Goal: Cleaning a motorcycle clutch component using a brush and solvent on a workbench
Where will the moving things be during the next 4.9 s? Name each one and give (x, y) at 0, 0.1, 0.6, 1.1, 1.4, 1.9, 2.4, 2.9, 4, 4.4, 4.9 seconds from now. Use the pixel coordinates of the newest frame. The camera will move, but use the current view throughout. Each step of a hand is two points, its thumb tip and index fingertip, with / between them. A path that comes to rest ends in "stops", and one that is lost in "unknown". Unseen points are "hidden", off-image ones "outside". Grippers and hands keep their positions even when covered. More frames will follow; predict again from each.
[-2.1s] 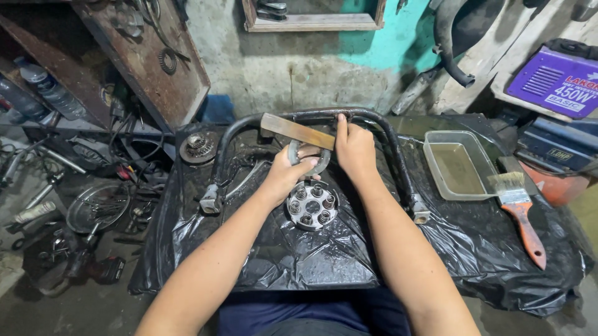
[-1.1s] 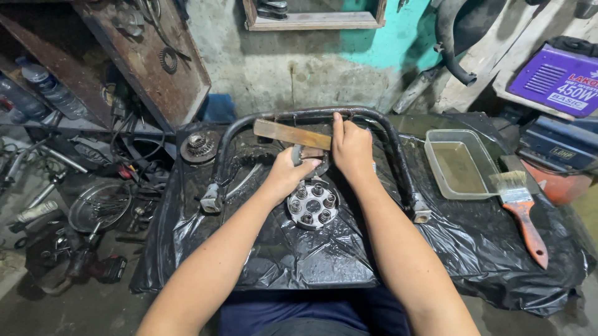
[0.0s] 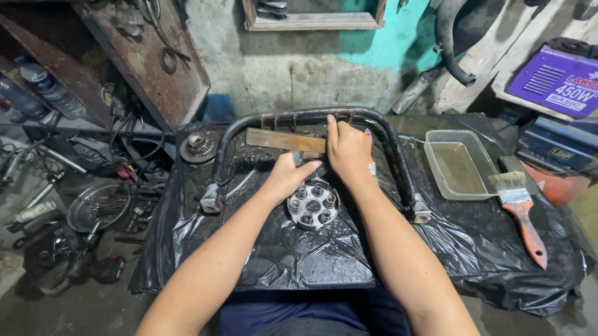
flat rusty metal file: (288, 141) (290, 139) (289, 142) (288, 140) (299, 132) (298, 134) (293, 139) (290, 142) (294, 137) (305, 128) (302, 133)
right hand: (328, 118)/(335, 141) (331, 117)/(337, 140) (327, 118)/(334, 139) (326, 117)/(334, 140) (342, 115)/(344, 138) (340, 117)/(343, 138) (332, 117)/(337, 140) (329, 118)/(337, 142) (336, 116)/(340, 138) (349, 113)/(350, 136) (346, 114)/(350, 136)

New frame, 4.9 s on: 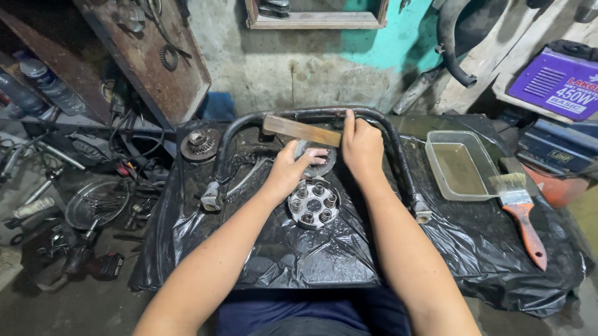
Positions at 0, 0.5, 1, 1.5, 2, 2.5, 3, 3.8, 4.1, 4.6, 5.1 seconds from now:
flat rusty metal file: (304, 131) (302, 129) (296, 132) (295, 135) (294, 136) (295, 135) (295, 131) (324, 113) (324, 111) (313, 140) (313, 140)
toothed clutch plate rings: (315, 157) (313, 154) (311, 157) (311, 158) (311, 160) (311, 160) (311, 158) (306, 140) (293, 138) (278, 134) (292, 147)
left hand: (314, 151)/(316, 141) (312, 149)/(308, 132) (313, 149)/(312, 136) (314, 149)/(313, 137) (317, 150)/(316, 142) (312, 151)/(314, 141) (313, 150)/(311, 139) (302, 142)/(295, 121) (268, 120)/(283, 118) (239, 119)/(271, 105) (260, 124)/(294, 120)
right hand: (348, 112)/(351, 135) (346, 112)/(348, 135) (339, 114)/(343, 136) (337, 114)/(341, 135) (334, 115)/(339, 136) (337, 115)/(339, 136) (336, 114)/(341, 137) (363, 109)/(367, 129) (349, 123)/(358, 135) (347, 124)/(352, 133) (362, 135)/(371, 137)

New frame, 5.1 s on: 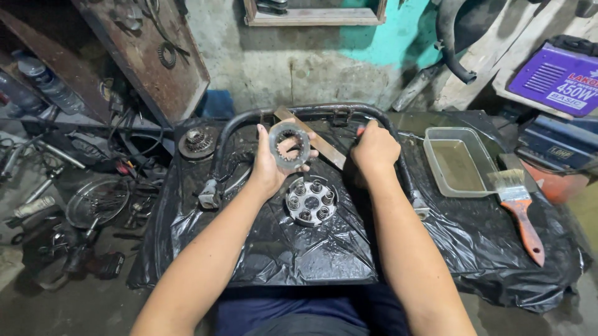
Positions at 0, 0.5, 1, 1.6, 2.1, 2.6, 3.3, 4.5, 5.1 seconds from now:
toothed clutch plate rings: (290, 146) (291, 145) (287, 150) (286, 145) (277, 138) (286, 147) (286, 148) (283, 142) (285, 141)
small orange-handled paintbrush: (361, 135) (334, 118) (315, 122) (319, 123) (304, 140) (308, 134) (305, 137) (314, 138) (318, 133)
left hand: (258, 123)/(292, 119) (263, 125)/(296, 122) (265, 124)/(297, 127) (260, 122)/(295, 125) (245, 119)/(280, 117) (260, 121)/(294, 121) (262, 122)/(294, 127) (254, 119)/(290, 117) (260, 121)/(291, 117)
right hand: (360, 134)/(370, 136) (335, 115)/(341, 105) (315, 119)/(312, 115) (320, 118)/(318, 116) (302, 132)/(299, 135) (300, 132)/(301, 131) (300, 135)/(299, 134) (310, 130)/(311, 135) (316, 126)/(315, 129)

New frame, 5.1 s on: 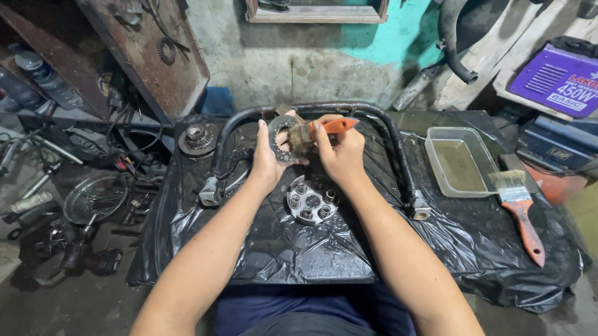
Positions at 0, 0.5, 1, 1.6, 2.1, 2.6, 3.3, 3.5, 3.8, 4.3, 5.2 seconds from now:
small orange-handled paintbrush: (320, 131) (322, 123) (314, 129) (313, 133) (328, 129) (321, 134) (321, 128) (325, 124) (308, 143) (312, 140) (315, 135)
left hand: (262, 117)/(293, 114) (271, 121)/(301, 127) (268, 121)/(302, 131) (266, 118)/(299, 119) (261, 119)/(291, 113) (261, 116)/(291, 112) (268, 119)/(303, 123) (268, 120)/(304, 127) (256, 119)/(290, 118) (249, 113)/(290, 115) (272, 120)/(299, 127)
right hand: (319, 124)/(318, 126) (319, 120)/(319, 118) (308, 128)/(306, 123) (306, 131)/(302, 130) (326, 119)/(324, 125) (314, 129)/(312, 130) (314, 124)/(314, 124) (324, 119)/(322, 121) (295, 140)/(295, 141) (304, 134)/(303, 137) (303, 132)/(302, 130)

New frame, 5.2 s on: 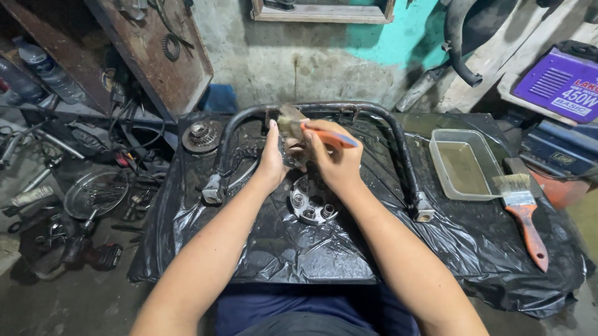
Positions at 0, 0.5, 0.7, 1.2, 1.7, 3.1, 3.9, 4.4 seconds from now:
toothed clutch plate rings: (292, 147) (290, 144) (290, 144) (289, 139) (287, 139) (321, 195) stops
small orange-handled paintbrush: (318, 134) (314, 137) (314, 140) (316, 142) (323, 140) (374, 119) stops
left hand: (275, 119)/(302, 126) (267, 119)/(302, 121) (266, 118)/(302, 119) (260, 114)/(295, 116) (259, 114)/(294, 118) (327, 223)/(344, 166) (325, 234)/(338, 187) (346, 233)/(350, 191)
right hand: (306, 131)/(306, 128) (304, 132)/(304, 131) (305, 136)/(303, 130) (304, 135)/(301, 128) (314, 132)/(310, 134) (373, 104)/(365, 107) (369, 106)/(361, 110) (369, 106)/(359, 111)

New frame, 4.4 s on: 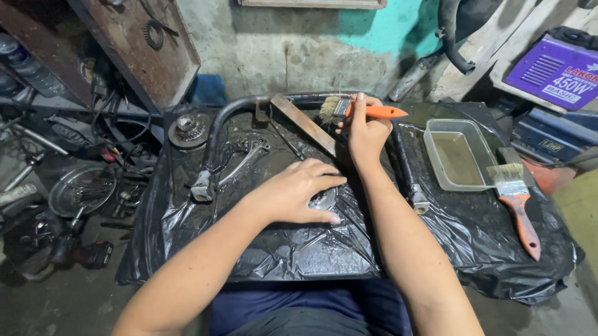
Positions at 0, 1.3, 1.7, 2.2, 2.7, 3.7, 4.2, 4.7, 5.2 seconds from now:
small orange-handled paintbrush: (363, 109) (364, 111) (364, 112) (362, 113) (361, 111) (350, 115) (302, 142) (332, 120) (484, 123)
silver metal lever: (239, 165) (239, 165) (239, 165) (239, 165) (239, 165) (267, 129) (263, 129) (266, 136) (269, 141)
left hand: (341, 226)/(344, 183) (337, 220)/(346, 189) (320, 160)/(340, 151) (277, 132)/(279, 126) (225, 124)/(218, 113) (265, 126)/(275, 137) (266, 117)/(272, 130) (270, 120)/(287, 130) (279, 130)/(287, 121)
right hand: (362, 94)/(352, 100) (362, 96)/(352, 104) (360, 97)/(349, 103) (362, 98)/(355, 102) (360, 96)/(354, 100) (344, 104)/(345, 98) (285, 144)/(289, 131) (320, 112)/(321, 101) (464, 114)/(480, 136)

